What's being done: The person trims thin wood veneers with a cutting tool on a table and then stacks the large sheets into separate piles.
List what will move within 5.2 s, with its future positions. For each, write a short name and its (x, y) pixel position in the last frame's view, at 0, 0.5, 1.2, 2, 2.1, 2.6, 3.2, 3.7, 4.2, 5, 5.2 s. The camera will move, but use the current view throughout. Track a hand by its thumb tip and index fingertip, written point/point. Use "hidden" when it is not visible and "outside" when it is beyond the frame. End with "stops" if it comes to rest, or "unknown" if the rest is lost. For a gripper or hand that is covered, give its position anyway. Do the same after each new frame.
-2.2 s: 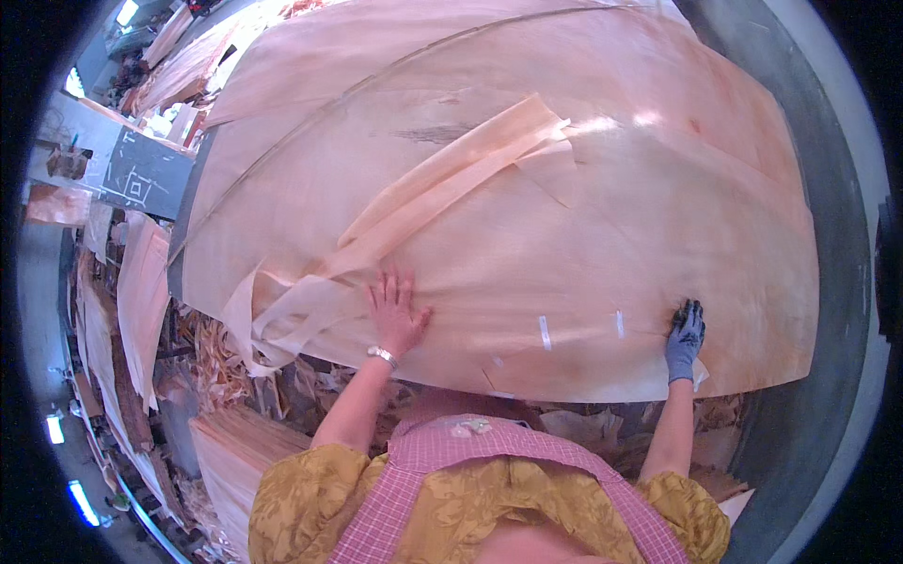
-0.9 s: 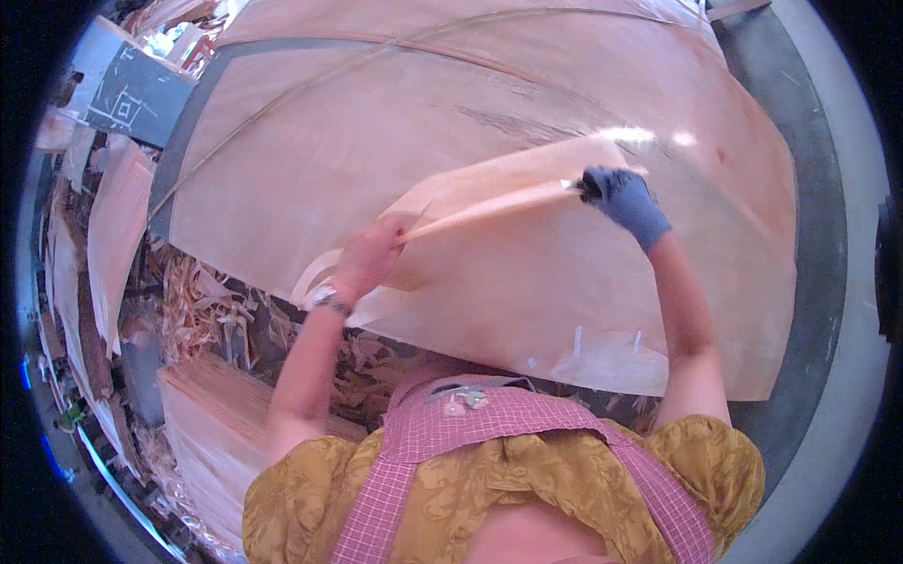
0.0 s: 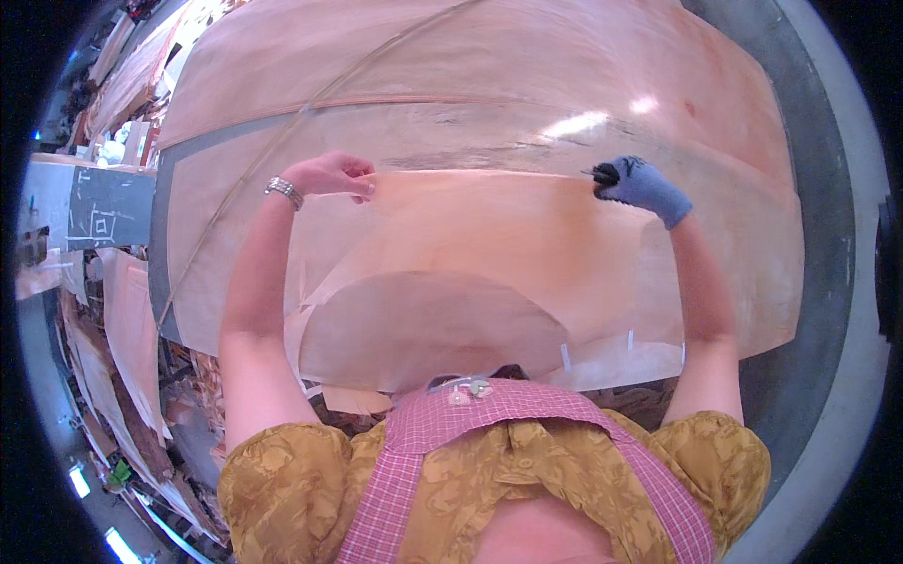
small thin veneer piece: (480, 226) (480, 169) (483, 157) (447, 150) (448, 154) (454, 148) (467, 175) (469, 173) (464, 171) (444, 169) (449, 168)
small cutting knife: (595, 173) (553, 190) (561, 184) (500, 165) (502, 163) (579, 123) (616, 118) (548, 182) (553, 181) (452, 140) (477, 144)
left hand: (374, 187)/(368, 192) (385, 133)/(384, 140) (485, 165)/(490, 129) (402, 133)/(376, 107) (381, 116)/(350, 92) (357, 131)/(346, 135) (331, 135)/(322, 141) (355, 123)/(342, 130) (360, 125)/(346, 127) (374, 128)/(369, 123) (380, 128)/(375, 123)
right hand: (602, 193)/(604, 178) (563, 195)/(564, 159) (566, 188)/(566, 158) (505, 167)/(502, 137) (506, 170)/(504, 138) (584, 140)/(587, 126) (615, 140)/(618, 138) (557, 187)/(553, 151) (560, 188)/(561, 151) (464, 153)/(465, 146) (486, 154)/(486, 146)

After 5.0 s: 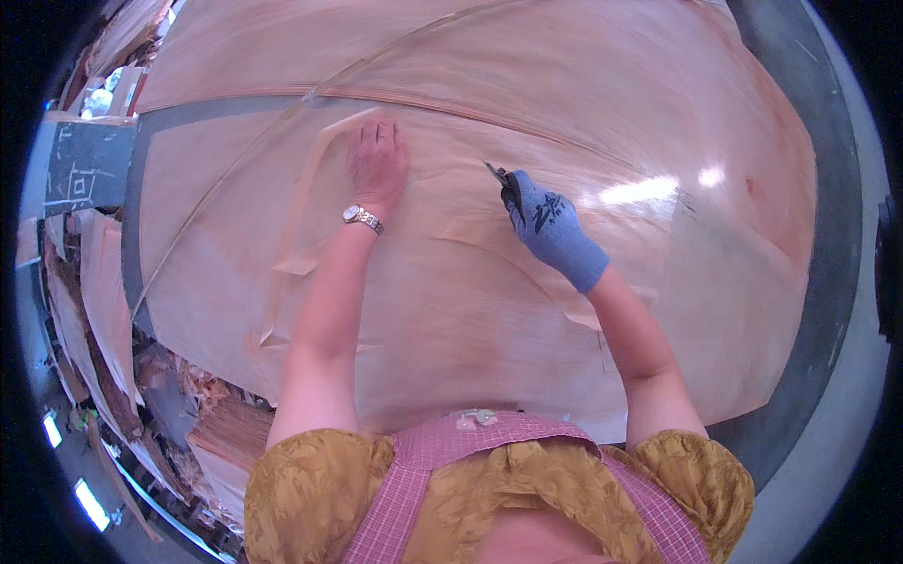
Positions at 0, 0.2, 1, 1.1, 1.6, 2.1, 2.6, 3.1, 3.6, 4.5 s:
small thin veneer piece: (473, 190) (477, 190) (521, 206) (520, 206) (505, 196) (477, 193) stops
small cutting knife: (498, 175) (527, 184) (681, 384) (694, 367) (619, 246) (422, 117) (451, 148) (509, 229) (573, 256) (660, 241)
left hand: (398, 134)/(392, 125) (407, 134)/(399, 126) (403, 131)/(395, 121) (399, 132)/(390, 122) (403, 134)/(393, 117) (404, 132)/(394, 114) (408, 139)/(405, 117) (446, 174)/(445, 146) (533, 199)/(525, 162) (525, 201)/(526, 163)
right hand: (511, 197)/(513, 186) (536, 201)/(537, 189) (675, 383)/(686, 381) (689, 369)/(699, 368) (619, 262)/(623, 244) (428, 133)/(444, 126) (467, 168)/(474, 156) (525, 247)/(533, 240) (591, 266)/(592, 259) (659, 255)/(661, 245)

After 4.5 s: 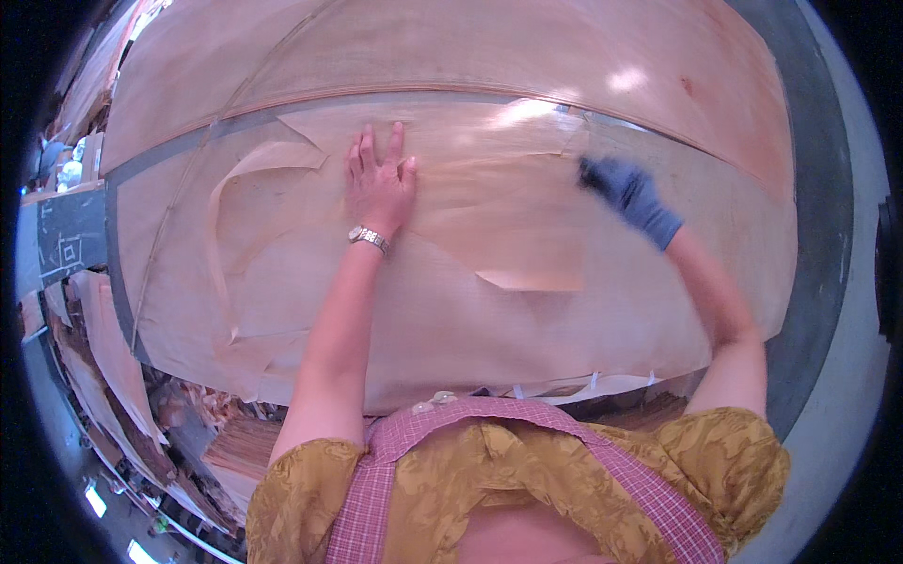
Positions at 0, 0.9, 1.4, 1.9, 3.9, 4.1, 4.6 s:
curved veneer offcut strip: hidden (403, 278) (398, 285) (398, 308) (276, 471) (262, 477) hidden
small cutting knife: (584, 168) (477, 171) (475, 168) (469, 165) (489, 128) (424, 115) (171, 294)
left hand: (411, 161)/(400, 124) (289, 154)/(291, 120) (306, 196)/(315, 180) (384, 269)/(400, 262) (264, 498)/(257, 497) (230, 450)/(227, 446) unknown
right hand: (587, 183)/(587, 172) (490, 178)/(495, 151) (489, 175)/(495, 148) (486, 172)/(492, 148) (491, 139)/(508, 129) (443, 115)/(458, 101) (176, 306)/(182, 304)

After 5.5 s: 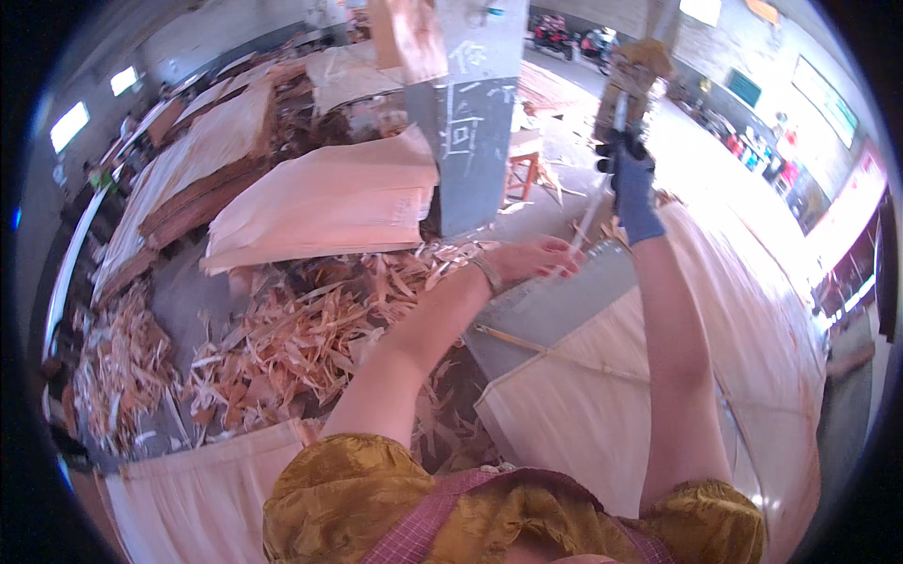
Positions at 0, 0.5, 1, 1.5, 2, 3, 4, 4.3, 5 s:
small cutting knife: (638, 138) (627, 215) (714, 392) (717, 500) (719, 475) (740, 504) (726, 531) (751, 513) (760, 533)
white tape strip: (590, 214) (585, 255) (667, 389) (706, 491) (704, 471) (737, 504) (729, 531) (733, 536) (755, 532)
left hand: (566, 250)/(565, 258) (611, 190)/(620, 207) (712, 359)/(694, 368) (730, 449)/(725, 444) (726, 430)/(724, 424) (719, 447)/(722, 442) (718, 523)/(729, 516) (746, 517)/(757, 508) (741, 532)/(751, 523)
right hand: (610, 134)/(603, 130) (608, 220)/(601, 221) (696, 384)/(707, 367) (712, 495)/(706, 493) (713, 472)/(708, 473) (735, 506)/(729, 506) (723, 533)/(724, 535) (746, 513)/(741, 516) (753, 531)/(753, 529)

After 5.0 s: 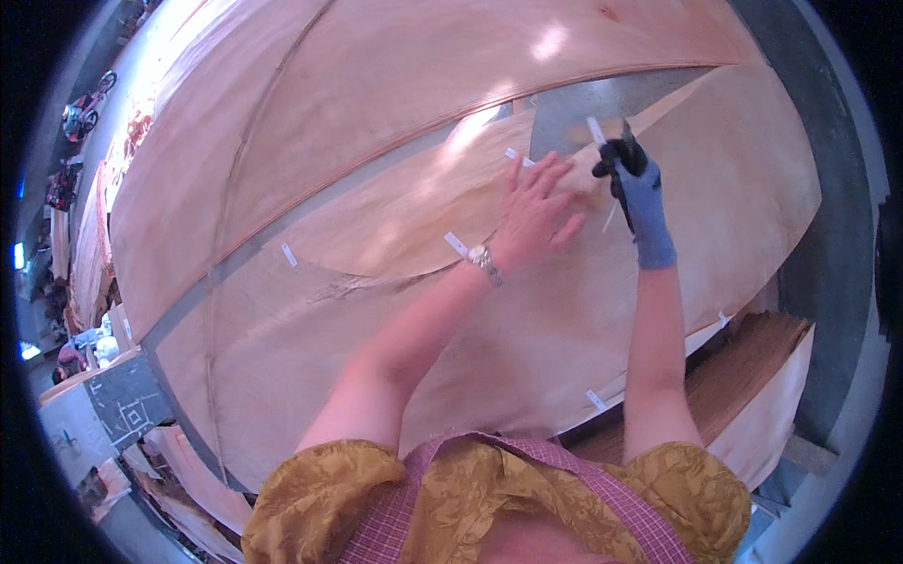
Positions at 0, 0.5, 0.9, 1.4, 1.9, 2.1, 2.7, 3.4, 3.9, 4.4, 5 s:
small cutting knife: (628, 135) (643, 114) (558, 120) (592, 97) (614, 118) (583, 155) (552, 183) (568, 419) (453, 491) (329, 500) (243, 470)
white tape strip: (607, 162) (614, 157) (559, 153) (571, 118) (613, 122) (562, 115) (562, 115) (562, 115) hidden hidden hidden
large taped veneer sheet: (508, 303) (508, 303) (508, 303) (508, 303) (508, 303) (508, 303) (508, 303) (508, 303) (508, 303) (508, 303) (387, 315)
long bamboo stick: (214, 271) (214, 271) (214, 271) (214, 271) (214, 271) (214, 271) (214, 271) (214, 271) (214, 271) (214, 271) (249, 370)
left hand: (567, 204)/(564, 166) (538, 180)/(508, 133) (542, 169)/(538, 130) (561, 137)/(558, 113) (568, 145)/(578, 117) (519, 125)/(526, 95) (467, 245)/(457, 209) (411, 324)/(384, 291) (269, 432)/(244, 420) (278, 458)/(259, 436) (193, 366)/(173, 341)
right hand: (603, 153)/(600, 149) (604, 130)/(595, 124) (553, 138)/(558, 143) (578, 114)/(579, 117) (610, 133)/(614, 136) (572, 175)/(568, 179) (538, 210)/(546, 211) (550, 424)/(556, 425) (439, 490)/(439, 486) (322, 500)/(323, 494) (236, 472)/(248, 474)

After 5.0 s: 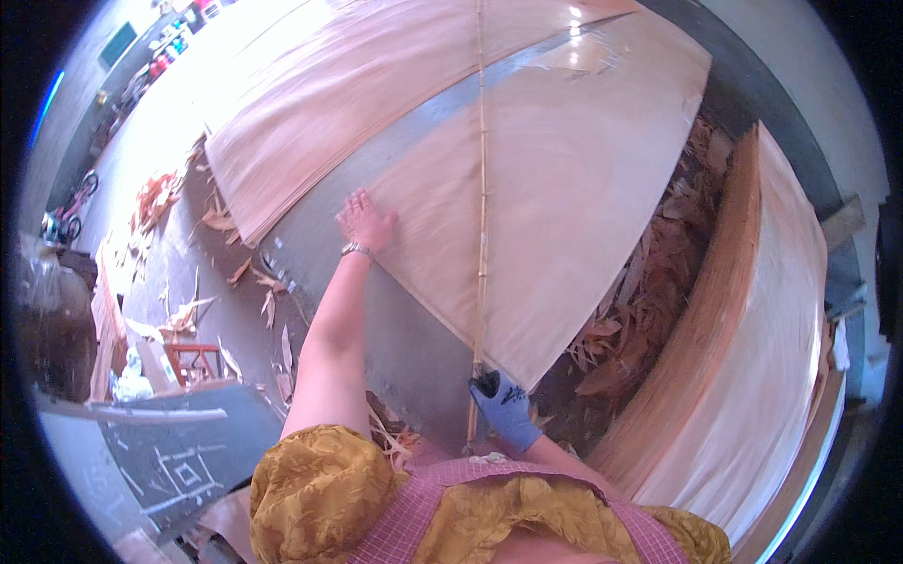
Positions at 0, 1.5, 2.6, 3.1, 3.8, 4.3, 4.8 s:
small cutting knife: (480, 375) hidden (538, 381) (659, 510) (755, 538) (731, 554) (717, 544)
large taped veneer sheet: (536, 190) (561, 169) (562, 167) (645, 275) (732, 368) (719, 388) (714, 373)
long bamboo stick: (483, 183) (410, 278) (444, 295) (565, 422) (728, 520) hidden hidden
left hand: (391, 213)/(359, 189) (445, 162)/(429, 169) (400, 236)/(401, 239) (557, 403)/(555, 399) (678, 489)/(662, 506) (634, 498)/(635, 492) (634, 483)/(636, 472)
right hand: (468, 388)/(486, 387) (392, 427)/(407, 413) (529, 370)/(528, 366) (653, 507)/(641, 509) (752, 535)/(745, 541) (727, 552)/(723, 555) (715, 541)/(710, 544)

